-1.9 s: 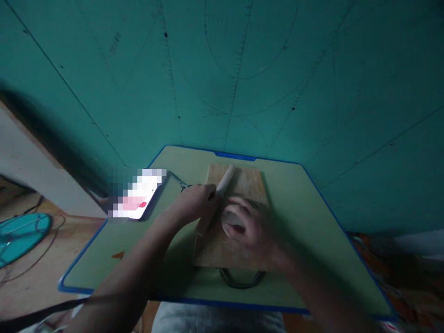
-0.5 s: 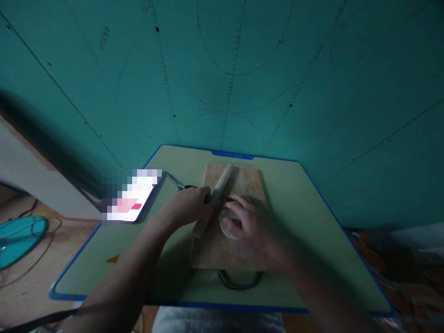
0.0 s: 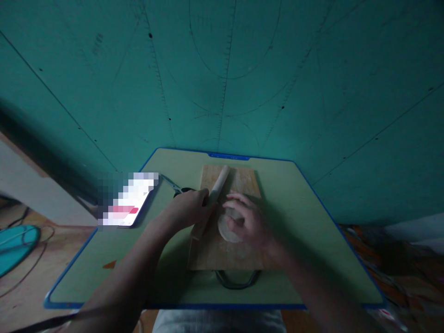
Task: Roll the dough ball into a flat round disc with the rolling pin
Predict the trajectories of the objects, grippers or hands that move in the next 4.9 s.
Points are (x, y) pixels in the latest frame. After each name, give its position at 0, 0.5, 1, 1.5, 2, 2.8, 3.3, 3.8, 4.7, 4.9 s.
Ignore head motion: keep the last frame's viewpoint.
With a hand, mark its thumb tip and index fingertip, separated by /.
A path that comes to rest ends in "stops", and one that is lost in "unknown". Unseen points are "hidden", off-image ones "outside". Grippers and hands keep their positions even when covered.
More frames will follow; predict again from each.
wooden rolling pin: (212, 200) (213, 198) (214, 200) (213, 194) (229, 223) (230, 202) (231, 230) (230, 205) (232, 227) (231, 237)
left hand: (213, 203)/(204, 206) (216, 205)/(206, 206) (217, 204)/(205, 206) (209, 205)/(202, 209) (212, 225)/(213, 219) (220, 186)/(215, 181) (219, 229)/(211, 211) (227, 188)/(220, 184) (224, 234)/(218, 210) (216, 255)/(215, 226)
right hand: (228, 215)/(225, 208) (231, 212)/(231, 204) (235, 210)/(234, 203) (258, 191)/(253, 193) (259, 208)/(254, 211) (254, 183)/(251, 181) (252, 235)/(254, 215) (250, 191)/(250, 190) (251, 233)/(253, 209) (251, 254)/(255, 223)

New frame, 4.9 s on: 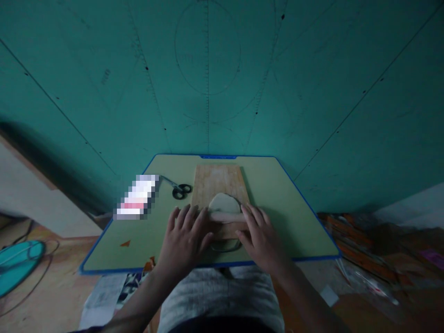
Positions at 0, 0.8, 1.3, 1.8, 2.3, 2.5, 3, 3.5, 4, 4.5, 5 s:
wooden rolling pin: (221, 217) (218, 219) (221, 221) (223, 225) (221, 212) (221, 204) (221, 196) (222, 215) (224, 226) (223, 210) (222, 195)
left hand: (210, 232)/(207, 210) (201, 232)/(205, 215) (203, 232)/(207, 217) (201, 231)/(207, 218) (209, 209)/(208, 202) (211, 196)/(206, 195) (210, 183)/(204, 179) (209, 224)/(204, 205) (203, 246)/(204, 224) (212, 196)/(211, 189) (212, 174)/(207, 170)
right hand: (238, 229)/(239, 206) (235, 235)/(238, 211) (237, 236)/(241, 213) (239, 236)/(241, 213) (238, 213)/(238, 198) (235, 197)/(236, 188) (233, 185)/(236, 178) (238, 222)/(242, 199) (242, 241)/(247, 212) (233, 200)/(236, 189) (236, 181)/(234, 179)

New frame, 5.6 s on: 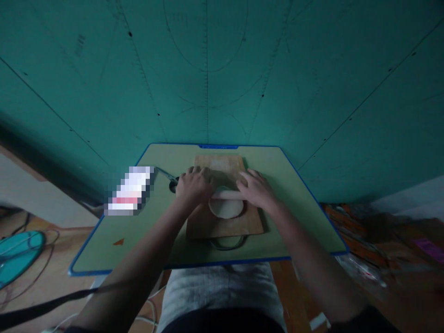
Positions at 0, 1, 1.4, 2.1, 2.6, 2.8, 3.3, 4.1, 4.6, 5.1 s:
left hand: (213, 178)/(208, 176) (212, 178)/(206, 183) (211, 191)/(205, 194) (211, 192)/(210, 194) (220, 181)/(217, 190) (222, 185)/(219, 193) (224, 186)/(220, 193) stops
right hand: (237, 181)/(238, 173) (243, 175)/(238, 178) (245, 184)/(241, 189) (252, 167)/(251, 177) (225, 173)/(233, 189) (221, 180)/(228, 190) (222, 181)/(227, 191) (222, 184)/(227, 193) (222, 186)/(228, 197) (222, 186)/(228, 198)

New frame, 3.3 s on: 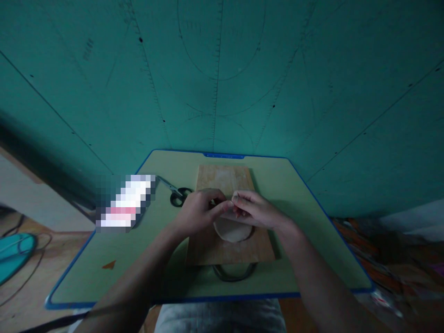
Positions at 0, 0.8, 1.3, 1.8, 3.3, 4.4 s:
right hand: (230, 199)/(235, 209) (231, 203)/(235, 211) (230, 204)/(235, 216) (230, 204)/(235, 217) (229, 204)/(235, 216) (241, 197)/(245, 207)

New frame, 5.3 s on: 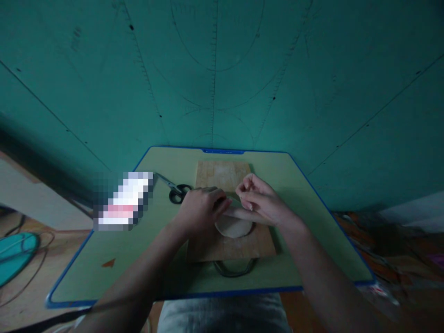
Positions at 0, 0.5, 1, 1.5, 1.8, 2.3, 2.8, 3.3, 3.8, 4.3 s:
wooden rolling pin: (230, 212) (231, 212) (231, 212) (227, 211) (227, 210) (213, 167) (197, 155) stops
left hand: (227, 201)/(221, 206) (228, 201)/(222, 205) (227, 202)/(222, 207) (212, 194)/(210, 200) (214, 195)/(210, 205) (187, 168)/(194, 182) stops
right hand: (240, 197)/(249, 190) (245, 191)/(251, 183) (250, 189)/(252, 180) (251, 186)/(249, 187) (266, 192)/(263, 200) (246, 196)/(242, 183) (226, 218)/(226, 200) (227, 215)/(227, 200) (228, 211)/(225, 201) (226, 212)/(222, 201)

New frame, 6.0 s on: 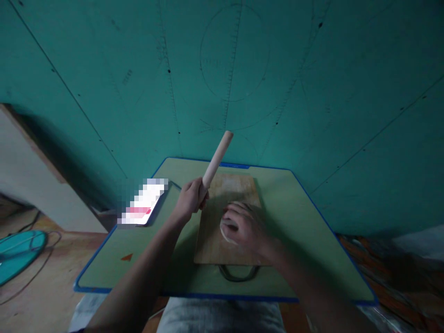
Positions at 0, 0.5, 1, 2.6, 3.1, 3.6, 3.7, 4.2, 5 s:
wooden rolling pin: (212, 169) (213, 169) (238, 204) (233, 242) (232, 242) (231, 242) (230, 239) (235, 231) (238, 222)
left hand: (201, 178)/(207, 191) (201, 178)/(206, 193) (220, 199)/(215, 211) (211, 216)/(206, 225) (211, 216)/(206, 225) (210, 214)/(205, 223) (209, 211)/(204, 221) (228, 216)/(226, 208) (228, 209)/(223, 195)
right hand: (224, 224)/(224, 226) (229, 222)/(226, 223) (284, 211)/(277, 203) unknown

